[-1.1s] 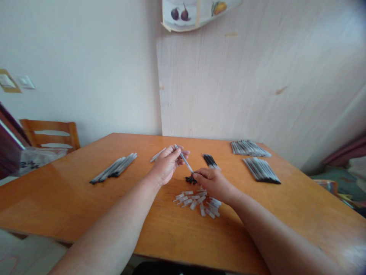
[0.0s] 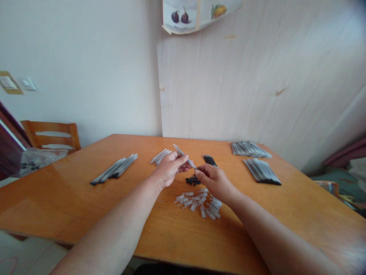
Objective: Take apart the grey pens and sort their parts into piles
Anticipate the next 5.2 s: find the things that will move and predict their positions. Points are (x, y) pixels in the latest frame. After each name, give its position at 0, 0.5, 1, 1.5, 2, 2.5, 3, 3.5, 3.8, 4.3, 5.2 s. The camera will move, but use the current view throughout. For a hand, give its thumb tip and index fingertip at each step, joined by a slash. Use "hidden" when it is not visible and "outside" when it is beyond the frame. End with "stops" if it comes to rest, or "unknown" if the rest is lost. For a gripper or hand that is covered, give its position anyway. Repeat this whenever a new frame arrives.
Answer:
grey pen barrel: (185, 157) (184, 157) (185, 158) (185, 158) (185, 158) (181, 157) (178, 157) (179, 157) (180, 157) (157, 150) (161, 150)
black pen tip: (196, 169) (196, 170) (196, 170) (197, 170) (197, 170) (198, 171) (200, 176) hidden hidden hidden hidden
black ink refill: hidden hidden hidden hidden hidden (193, 167) (191, 166) (194, 168) (195, 168) (208, 156) (214, 164)
left hand: (189, 156)/(187, 158) (189, 156)/(187, 159) (189, 156)/(187, 159) (190, 157)/(187, 159) (190, 157)/(187, 159) (185, 154)/(184, 157) (180, 154)/(181, 156) (183, 154)/(183, 157) (184, 155)/(184, 157) (159, 147)/(161, 151) (167, 156)/(166, 155)
right hand: (196, 172)/(197, 176) (196, 172)/(198, 178) (196, 173)/(200, 176) (197, 174)/(199, 175) (198, 172)/(199, 177) (198, 174)/(200, 175) (201, 178)/(200, 178) (200, 171)/(200, 177) (200, 172)/(200, 176) (217, 164)/(218, 168) (221, 168)/(221, 171)

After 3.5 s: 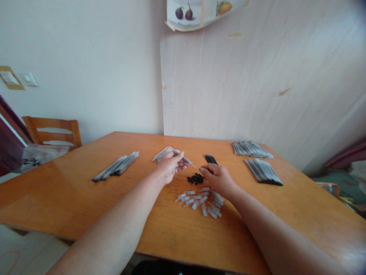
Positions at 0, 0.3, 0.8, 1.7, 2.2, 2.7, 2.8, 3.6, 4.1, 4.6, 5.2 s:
grey pen barrel: (180, 156) (182, 155) (159, 148) (163, 148) (162, 146) (163, 151) (164, 151) (163, 152) (160, 154) stops
black ink refill: (196, 167) (196, 167) (210, 155) (215, 163) (216, 163) (216, 163) (216, 163) hidden hidden hidden hidden
left hand: (185, 153)/(185, 156) (186, 153)/(185, 155) (161, 145)/(162, 149) (169, 154)/(167, 153) (161, 157)/(161, 154) (161, 158)/(162, 157) (161, 159)/(162, 158) (160, 156)/(159, 157) (140, 158)/(138, 156) (139, 160)/(139, 159) (142, 159)/(141, 159)
right hand: (201, 169)/(201, 176) (201, 171)/(201, 175) (219, 163)/(219, 168) (223, 167)/(223, 171) (223, 165)/(223, 170) stops

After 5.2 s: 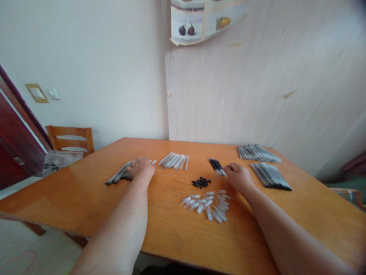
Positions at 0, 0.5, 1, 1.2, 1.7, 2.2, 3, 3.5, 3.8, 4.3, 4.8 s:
grey pen barrel: (150, 163) (155, 157) (195, 164) (201, 168) (204, 169) (200, 171) (195, 174) (178, 168) (177, 168) (179, 167) (184, 165)
translucent pen cap: (154, 162) (158, 155) (201, 163) (208, 168) (209, 169) (208, 171) (205, 175) (205, 176) (192, 186) (188, 192) (188, 193)
black pen tip: hidden hidden hidden hidden hidden hidden hidden (169, 181) (170, 180) (174, 181) (186, 179)
left hand: (149, 164)/(148, 164) (155, 159)/(153, 159) (194, 167)/(195, 166) (201, 171)/(203, 172) (203, 171)/(206, 171) (203, 174)/(208, 178) (199, 178)/(203, 180) (187, 161)/(189, 164) (185, 162)/(187, 162) (185, 160)/(187, 161) (186, 157)/(186, 158)
right hand: (226, 168)/(226, 173) (225, 166)/(224, 171) (212, 165)/(210, 173) (211, 164)/(207, 176) (211, 165)/(209, 174) (210, 168)/(209, 177) (210, 173)/(210, 181) (206, 179)/(204, 178) (195, 188)/(191, 190) (193, 192)/(190, 195) (194, 186)/(194, 192)

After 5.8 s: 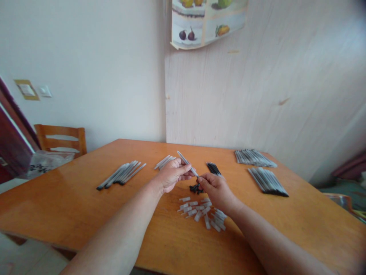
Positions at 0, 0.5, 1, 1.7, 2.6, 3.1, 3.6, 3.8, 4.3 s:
left hand: (193, 166)/(190, 167) (192, 166)/(190, 167) (193, 166)/(190, 167) (193, 166)/(190, 167) (193, 166)/(190, 168) (193, 166)/(190, 168) (187, 162)/(187, 165) (185, 162)/(185, 164) (188, 164)/(187, 165)

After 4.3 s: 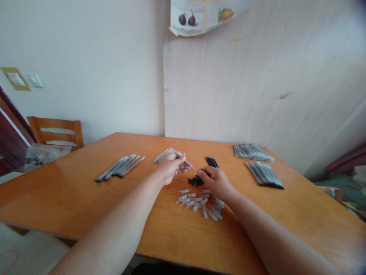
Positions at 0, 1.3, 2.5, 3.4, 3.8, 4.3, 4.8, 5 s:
grey pen barrel: (182, 158) (160, 150) (161, 155) (156, 153) stops
black ink refill: (196, 169) (216, 165) (217, 165) (217, 165) (217, 165) (217, 165) hidden hidden
left hand: (187, 157)/(186, 159) (168, 154)/(166, 155) (156, 159)/(156, 159) (151, 158)/(153, 157) (156, 156)/(154, 161) (155, 156)/(153, 159) (151, 158)/(149, 156) (148, 158)/(147, 155)
right hand: (200, 172)/(199, 178) (222, 169)/(223, 173) (222, 165)/(222, 171) (222, 165)/(222, 171) (221, 165)/(222, 171) (221, 164)/(222, 170) (222, 162)/(221, 169) (222, 161)/(221, 169)

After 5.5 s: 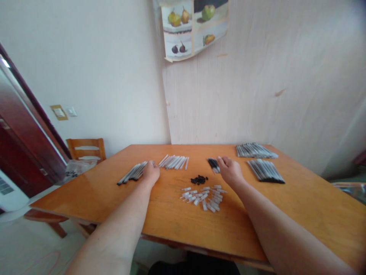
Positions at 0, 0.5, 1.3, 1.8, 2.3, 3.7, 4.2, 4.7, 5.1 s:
grey pen barrel: hidden (145, 170) (155, 167) (196, 166) (202, 167) (192, 166) (178, 158) (179, 159) (179, 163)
translucent pen cap: hidden (151, 166) (163, 160) (208, 162) (211, 160) (229, 152) (213, 170) (207, 182) (208, 185)
left hand: (154, 167)/(154, 164) (140, 177)/(139, 175) (146, 177)/(146, 177) (185, 174)/(186, 172) (199, 172)/(197, 172) (191, 169)/(192, 176) (178, 162)/(180, 167) (178, 162)/(181, 165) (181, 166)/(183, 165)
right hand: (219, 159)/(219, 168) (215, 160)/(217, 169) (212, 161)/(215, 170) (208, 160)/(209, 167) (210, 157)/(213, 165) (228, 152)/(228, 155) (215, 171)/(215, 171) (210, 181)/(213, 184) (209, 179)/(212, 182)

